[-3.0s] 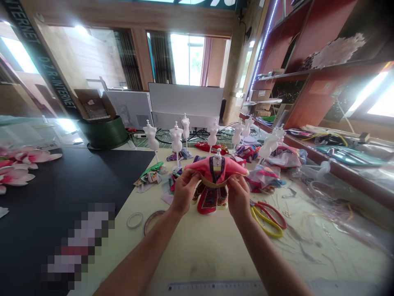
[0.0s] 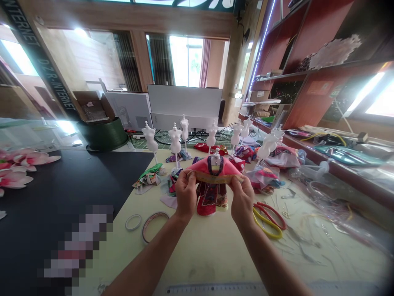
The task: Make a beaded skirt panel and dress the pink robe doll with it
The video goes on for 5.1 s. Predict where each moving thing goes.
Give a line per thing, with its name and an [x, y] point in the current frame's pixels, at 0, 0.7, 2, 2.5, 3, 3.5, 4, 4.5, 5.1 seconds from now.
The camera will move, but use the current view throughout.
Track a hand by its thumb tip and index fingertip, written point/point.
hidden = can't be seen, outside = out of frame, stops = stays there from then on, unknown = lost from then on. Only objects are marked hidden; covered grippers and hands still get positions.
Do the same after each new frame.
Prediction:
pink robe doll on a mini mannequin: [213, 182] [213, 182] [213, 186] [212, 186] [212, 188] [213, 189] [213, 189] [213, 187] [212, 192]
gold fabric sash strip: [214, 179] [214, 182] [212, 187] [212, 187] [213, 189] [213, 190] [213, 189] [212, 187] hidden
left hand: [196, 172]/[195, 176] [205, 172]/[204, 173] [214, 176]/[213, 176] [215, 179]/[216, 174] [219, 181]/[222, 172] [219, 181]/[220, 169] [220, 180]/[221, 169] [195, 177]/[193, 179] [212, 188]/[205, 177]
right hand: [235, 175]/[233, 177] [230, 173]/[229, 175] [220, 176]/[220, 175] [219, 176]/[219, 172] [218, 177]/[217, 174] [217, 177]/[218, 174] [217, 175]/[219, 174] [220, 177]/[221, 172] [218, 187]/[220, 193]

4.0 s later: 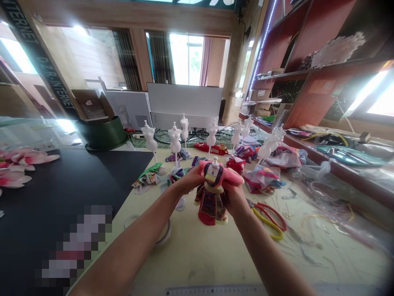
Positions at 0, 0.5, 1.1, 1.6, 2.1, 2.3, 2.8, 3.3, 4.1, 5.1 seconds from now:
pink robe doll on a mini mannequin: [214, 190] [214, 187] [212, 192] [211, 195] [209, 198] [210, 199] [209, 199] [209, 199] [206, 201] [205, 201]
left hand: [220, 180]/[222, 169] [195, 177]/[193, 179] [212, 189]/[205, 178] [211, 190]/[209, 184] [209, 191]/[207, 185] [209, 193]/[208, 184] [209, 193]/[207, 182] [209, 193]/[208, 182] [212, 197]/[204, 198] [208, 196]/[203, 201]
right hand: [218, 176]/[220, 174] [221, 177]/[222, 172] [218, 188]/[221, 194] [218, 192]/[221, 199] [217, 203]/[216, 197] [215, 204]/[215, 195] [215, 202]/[218, 194] [218, 199]/[225, 190] [228, 194]/[231, 191] [227, 198]/[224, 198]

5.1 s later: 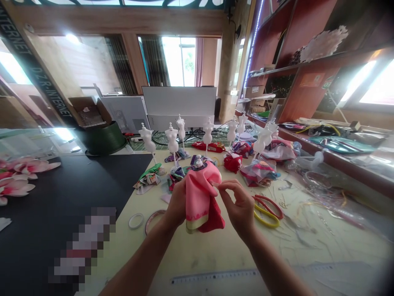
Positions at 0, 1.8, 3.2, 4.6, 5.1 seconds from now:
left hand: [205, 189]/[199, 193] [207, 186]/[203, 188] [207, 189]/[197, 195] [210, 192]/[194, 200] unknown
right hand: [222, 190]/[218, 189] [214, 186]/[212, 189] [213, 197]/[209, 206] [212, 207]/[211, 212] [176, 219]/[171, 219]

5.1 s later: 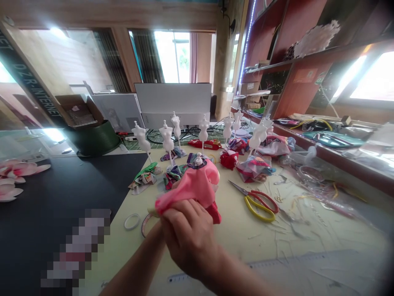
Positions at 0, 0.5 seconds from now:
right hand: [172, 218]/[166, 218] [206, 200]/[211, 189]

